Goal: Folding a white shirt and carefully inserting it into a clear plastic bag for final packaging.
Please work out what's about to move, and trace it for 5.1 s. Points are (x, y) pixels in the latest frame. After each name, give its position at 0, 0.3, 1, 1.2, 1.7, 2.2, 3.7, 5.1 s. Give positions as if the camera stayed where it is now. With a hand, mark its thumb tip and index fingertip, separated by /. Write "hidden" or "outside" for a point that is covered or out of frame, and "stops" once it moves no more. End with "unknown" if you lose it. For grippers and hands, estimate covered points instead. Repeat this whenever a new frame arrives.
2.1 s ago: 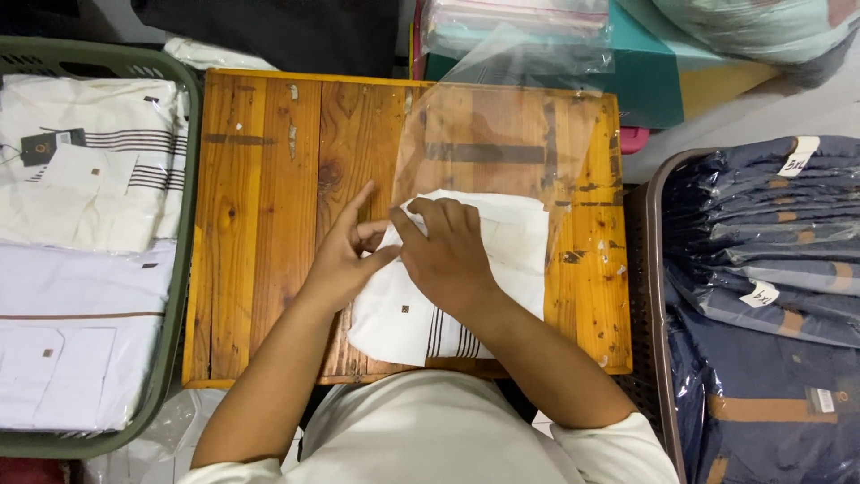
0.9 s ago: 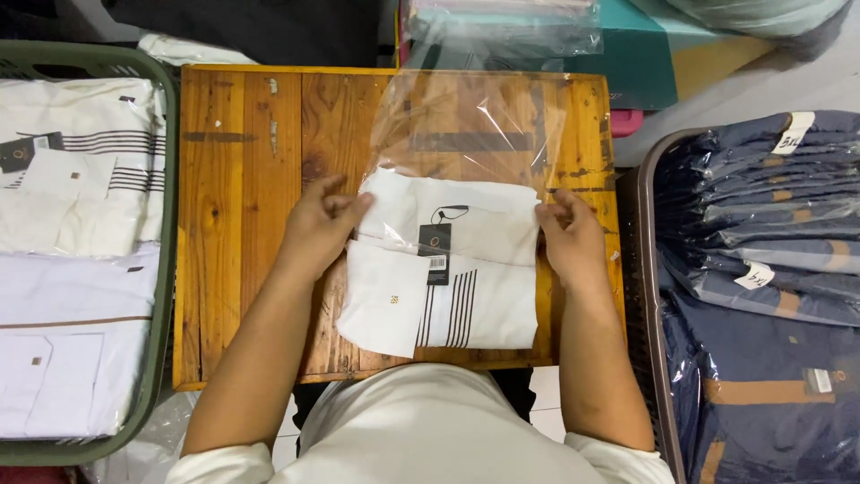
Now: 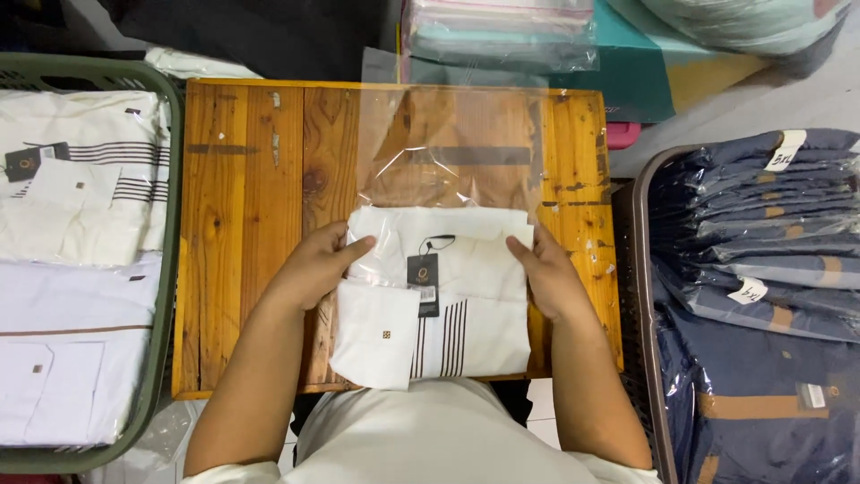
folded white striped shirt: (434, 293) (430, 299) (414, 250) (415, 248) (421, 246) (417, 246) (412, 235) (414, 230)
clear plastic bag: (450, 172) (441, 180) (419, 138) (420, 135) (427, 141) (427, 142) (415, 134) (414, 135)
left hand: (370, 236)/(369, 238) (351, 247)/(365, 255) (330, 191)/(341, 192) (323, 252)/(316, 219) (356, 260)/(341, 248) (351, 241)/(307, 220) (334, 207)/(329, 213) (337, 207)/(325, 197)
right hand: (511, 232)/(513, 213) (504, 249)/(509, 232) (486, 210)/(502, 195) (490, 237)/(518, 214) (477, 260)/(496, 244) (482, 246)/(499, 240) (496, 218)/(501, 221) (495, 213)/(509, 198)

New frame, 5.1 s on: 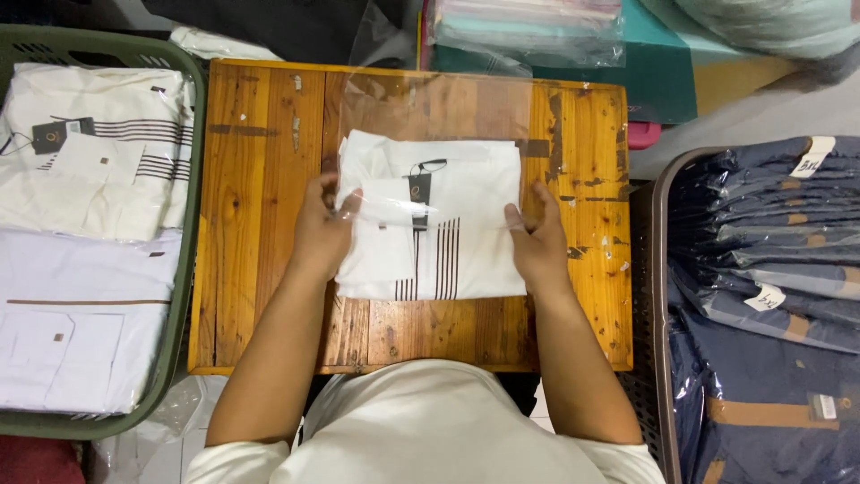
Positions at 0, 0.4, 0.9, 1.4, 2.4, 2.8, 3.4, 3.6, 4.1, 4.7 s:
folded white striped shirt: (430, 219) (434, 232) (439, 220) (441, 217) (438, 211) (436, 208) (443, 209) (442, 210) (456, 204) (465, 203)
clear plastic bag: (435, 124) (446, 138) (441, 137) (432, 131) (424, 136) (412, 130) (422, 138) (428, 142) (452, 161) (459, 170)
left hand: (355, 193)/(343, 182) (370, 249)/(358, 214) (367, 269)/(363, 214) (370, 283)/(369, 226) (379, 254)/(367, 211) (330, 185)/(374, 174) (322, 187)/(403, 178) (353, 190)/(413, 178) (360, 208)/(415, 185) (372, 191)/(447, 185)
right hand: (512, 205)/(527, 191) (507, 240)/(502, 235) (495, 251)/(502, 238) (475, 278)/(491, 249) (431, 266)/(446, 249) (453, 259)/(463, 235) (463, 253)/(473, 224) (460, 255)/(468, 228) (465, 257)/(485, 222) (465, 248)/(485, 219)

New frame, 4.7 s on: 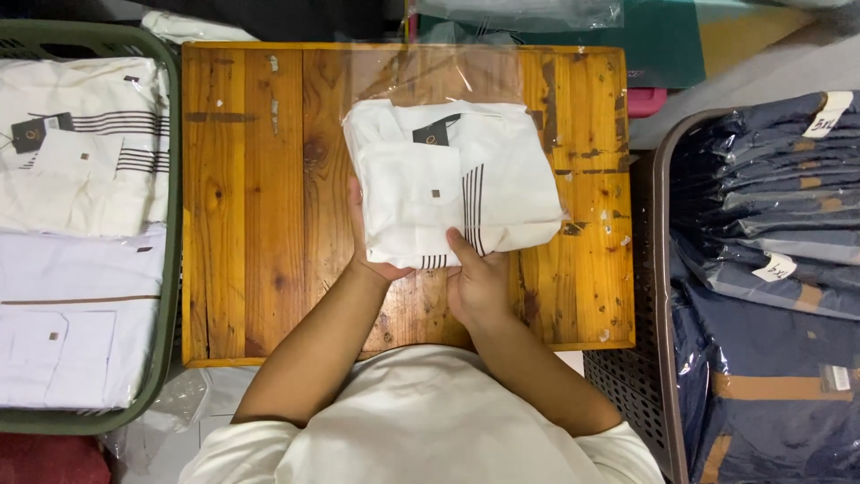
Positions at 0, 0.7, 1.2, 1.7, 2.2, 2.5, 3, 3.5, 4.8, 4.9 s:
folded white striped shirt: (451, 183) (441, 187) (435, 194) (432, 197) (432, 194) (433, 194) (433, 194) (434, 195) (429, 206) (431, 204)
clear plastic bag: (443, 148) (436, 160) (427, 165) (426, 170) (428, 165) (429, 165) (430, 166) (430, 166) (424, 179) (426, 177)
left hand: (352, 174)/(433, 164) (388, 223)/(386, 214) (401, 273)/(341, 192) (359, 273)/(366, 239) (364, 261)/(364, 236) (398, 275)/(403, 232) (381, 274)/(394, 234) (365, 279)/(367, 275) (441, 289)/(456, 261) (442, 287)/(460, 261)
right hand: (453, 229)/(474, 198) (456, 241)/(475, 212) (521, 267)/(520, 268) (512, 248)/(521, 241) (485, 268)/(487, 229) (489, 272)/(469, 234) (486, 261)/(468, 237) (495, 271)/(501, 278) (436, 294)/(437, 287) (436, 300)/(437, 297)

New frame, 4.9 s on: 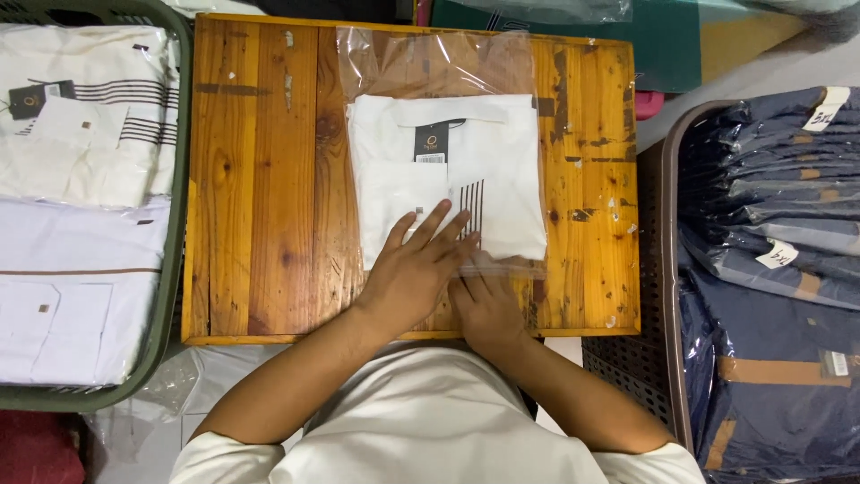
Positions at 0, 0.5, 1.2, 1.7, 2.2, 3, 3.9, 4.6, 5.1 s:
folded white striped shirt: (447, 181) (444, 170) (437, 153) (439, 151) (430, 151) (426, 119) (449, 147) (443, 128) (442, 128)
clear plastic bag: (443, 153) (439, 142) (433, 130) (430, 130) (423, 132) (427, 130) (450, 166) stops
left hand: (456, 265)/(475, 239) (469, 267)/(488, 240) (360, 200)/(348, 188) (362, 182)/(387, 163) (361, 179)/(400, 172) (336, 191)/(421, 185) (382, 236)/(387, 236) (398, 266)/(390, 227) (378, 220)/(349, 193)
right hand: (448, 279)/(450, 276) (462, 257)/(449, 218) (419, 239)/(418, 189) (438, 229)/(430, 177) (433, 236)/(407, 189) (407, 187)/(408, 156) (407, 227)/(426, 182) (428, 219)/(403, 163) (423, 243)/(418, 190)

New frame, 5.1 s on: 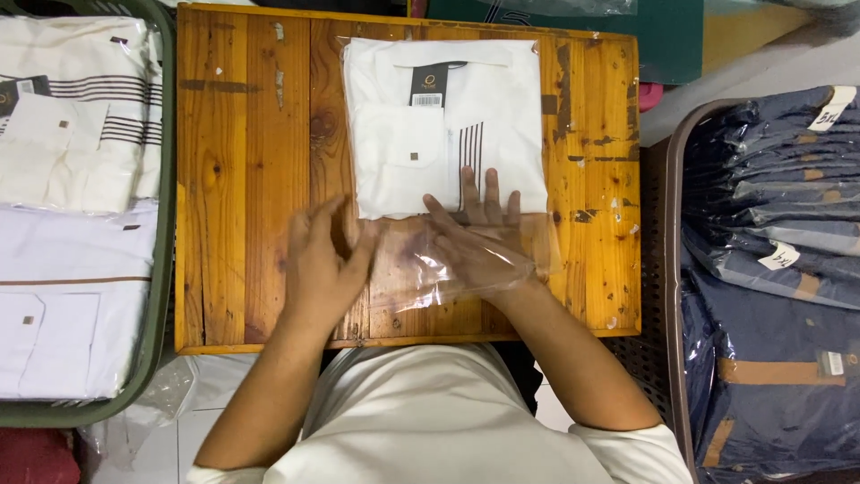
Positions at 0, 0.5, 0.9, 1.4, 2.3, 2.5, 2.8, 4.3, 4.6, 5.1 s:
folded white striped shirt: (445, 129) (445, 126) (444, 126) (449, 134) (443, 125) (444, 126) (443, 125) (437, 130) (432, 131) (347, 200)
clear plastic bag: (450, 171) (449, 165) (451, 170) (455, 174) (447, 167) (449, 166) (448, 165) (441, 172) (436, 172) (414, 230)
left hand: (381, 228)/(349, 198) (420, 199)/(408, 144) (407, 165)/(397, 110) (366, 80)/(353, 53) (469, 209)/(447, 123) (410, 161)/(428, 127) (350, 182)/(340, 147) (359, 227)/(341, 157) (337, 214)/(374, 158) (309, 105)/(303, 51)
right hand: (426, 248)/(421, 193) (431, 237)/(429, 185) (459, 277)/(490, 220) (502, 302)/(520, 254) (476, 182)/(477, 135) (498, 177)/(492, 139) (562, 182)/(555, 155) (530, 180)/(544, 140) (542, 175)/(529, 144) (513, 255)/(430, 226)

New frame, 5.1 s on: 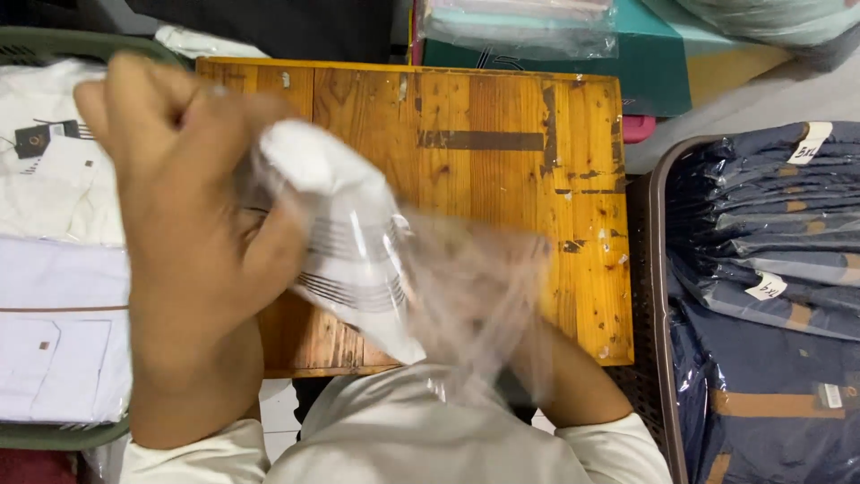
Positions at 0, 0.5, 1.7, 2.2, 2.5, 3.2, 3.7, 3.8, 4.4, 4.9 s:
folded white striped shirt: (336, 242) (363, 182) (370, 180) stops
clear plastic bag: (396, 269) (405, 173) (402, 180) (408, 184) (408, 183) (414, 177) (415, 178) (415, 178) (406, 177) (415, 175)
left hand: (298, 167)/(296, 119) (424, 101)/(408, 91) (498, 150)/(503, 120) (510, 96)/(509, 85) (507, 83)/(509, 85) (512, 78)/(522, 78) (515, 77)/(520, 75) (515, 77)/(520, 75) (516, 73)/(514, 76) (499, 64)/(505, 68)
right hand: (495, 290)/(416, 263) (523, 268)/(465, 254) (543, 191)/(550, 185) (528, 102)/(525, 94) (525, 99)/(529, 94) (515, 84)/(518, 78) (528, 79)/(524, 80) (531, 78)/(526, 81) (659, 74)/(656, 73) (690, 77)/(705, 77)

